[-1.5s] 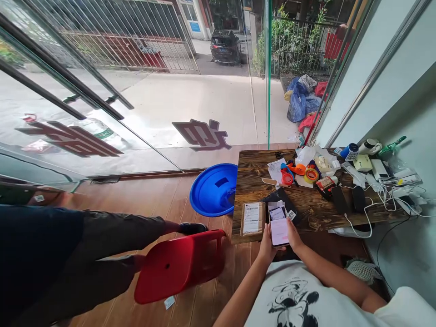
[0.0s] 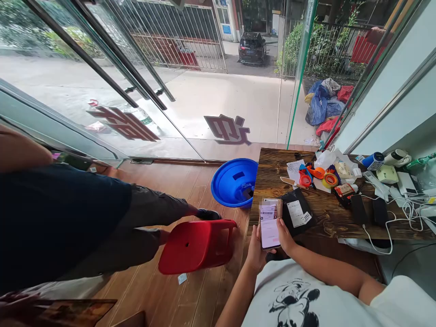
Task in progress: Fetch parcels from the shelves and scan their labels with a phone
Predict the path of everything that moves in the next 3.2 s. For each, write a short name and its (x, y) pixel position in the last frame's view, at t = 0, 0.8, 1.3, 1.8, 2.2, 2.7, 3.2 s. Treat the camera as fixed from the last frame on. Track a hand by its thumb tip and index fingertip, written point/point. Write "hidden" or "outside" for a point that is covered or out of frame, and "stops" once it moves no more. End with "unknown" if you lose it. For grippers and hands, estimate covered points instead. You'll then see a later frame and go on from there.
smartphone: (269, 225) (271, 228) (285, 234) (312, 230) (331, 219) stops
right hand: (278, 219)/(270, 220) (274, 217)/(272, 219) (288, 213)/(287, 214) (302, 230)/(309, 229) (320, 220)/(331, 214) (300, 228)/(305, 214) (299, 225)/(307, 213)

